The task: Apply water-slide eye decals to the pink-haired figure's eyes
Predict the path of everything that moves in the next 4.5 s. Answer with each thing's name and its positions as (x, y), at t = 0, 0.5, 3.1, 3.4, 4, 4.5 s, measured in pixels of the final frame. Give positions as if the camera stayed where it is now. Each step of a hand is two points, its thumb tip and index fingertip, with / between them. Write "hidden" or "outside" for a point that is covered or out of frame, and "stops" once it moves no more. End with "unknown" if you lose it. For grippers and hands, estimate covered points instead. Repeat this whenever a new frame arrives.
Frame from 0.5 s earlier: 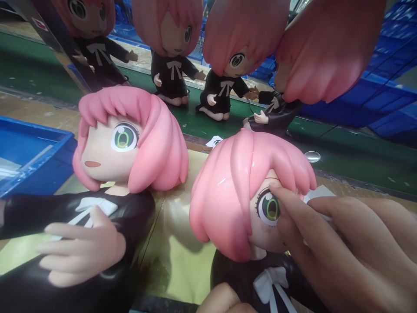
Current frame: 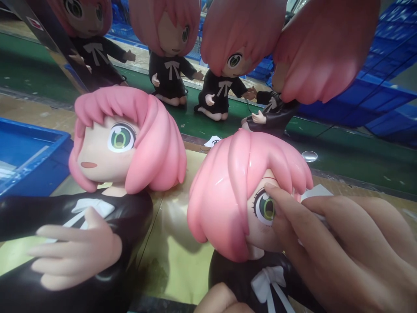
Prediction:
pink-haired figure in black dress: (250, 228) (251, 228) (257, 221) (276, 232) (273, 228) (272, 228)
right hand: (262, 239)/(272, 200) (274, 217)/(277, 191) (281, 213)/(284, 195) (287, 216)/(287, 194) (281, 215)/(283, 192) (281, 214)/(282, 201)

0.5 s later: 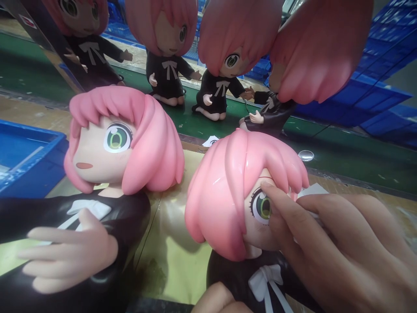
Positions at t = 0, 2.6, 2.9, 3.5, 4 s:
pink-haired figure in black dress: (248, 228) (254, 220) (272, 231) (270, 228) (268, 227)
right hand: (270, 216)/(273, 190) (278, 212)/(280, 194) (283, 215)/(283, 193) (277, 214)/(279, 192) (277, 213)/(278, 200)

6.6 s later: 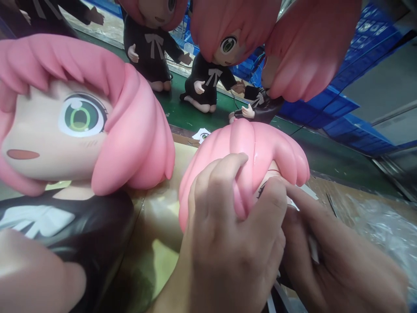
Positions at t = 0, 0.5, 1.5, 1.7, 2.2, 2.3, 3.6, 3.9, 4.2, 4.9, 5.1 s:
pink-haired figure in black dress: (249, 191) (250, 188) (251, 185) (250, 184) (250, 191) (251, 191) (284, 224) (289, 217) (287, 214) stops
small white wiping cloth: (311, 243) (310, 239) (313, 237) (313, 238) (317, 243) (317, 242) hidden (319, 183) hidden hidden hidden
left hand: (264, 208)/(279, 179) (260, 203)/(277, 175) (271, 201)/(280, 171) (269, 198)/(278, 169) (263, 200)/(283, 177) (265, 199)/(285, 176) (251, 203)/(269, 175) (250, 198)/(275, 175) (258, 193)/(281, 168) (256, 193)/(280, 163) (260, 195)/(279, 170)
right hand: (286, 215)/(281, 185) (286, 206)/(282, 184) (283, 210)/(281, 184) (289, 207)/(287, 183) (279, 214)/(275, 188) (280, 213)/(274, 189) unknown

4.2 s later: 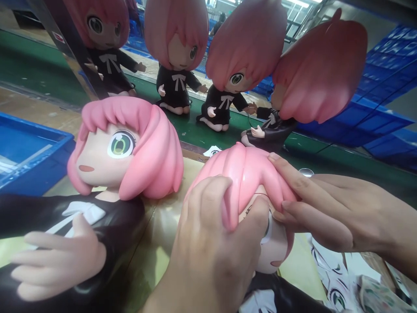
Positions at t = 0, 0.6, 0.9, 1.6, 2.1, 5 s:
pink-haired figure in black dress: (268, 239) (269, 239) (270, 238) (251, 213) (250, 213) (265, 200)
left hand: (240, 215)/(263, 195) (240, 215)/(263, 190) (243, 217)/(263, 196) (248, 217)/(268, 201) (252, 210)/(265, 202) (260, 223)/(271, 200)
right hand: (278, 207)/(290, 210) (280, 201)/(283, 201) (284, 204)/(287, 201) (272, 223)/(276, 204) (295, 216)/(285, 204) (304, 214)/(277, 192)

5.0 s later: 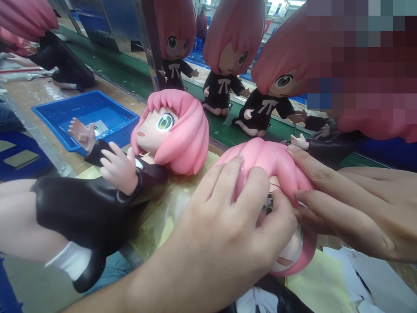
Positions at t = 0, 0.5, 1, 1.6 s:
left hand: (260, 209)/(278, 191) (265, 211)/(276, 191) (269, 209)/(278, 191) (269, 210)/(276, 191)
right hand: (321, 223)/(287, 184) (302, 211)/(290, 190) (307, 235)/(297, 193) (306, 210)/(291, 192)

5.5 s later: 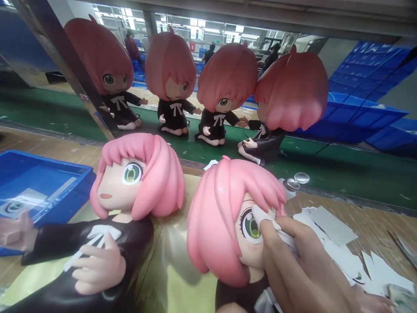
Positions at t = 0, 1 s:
left hand: (144, 218)/(186, 206) (117, 220)/(173, 200)

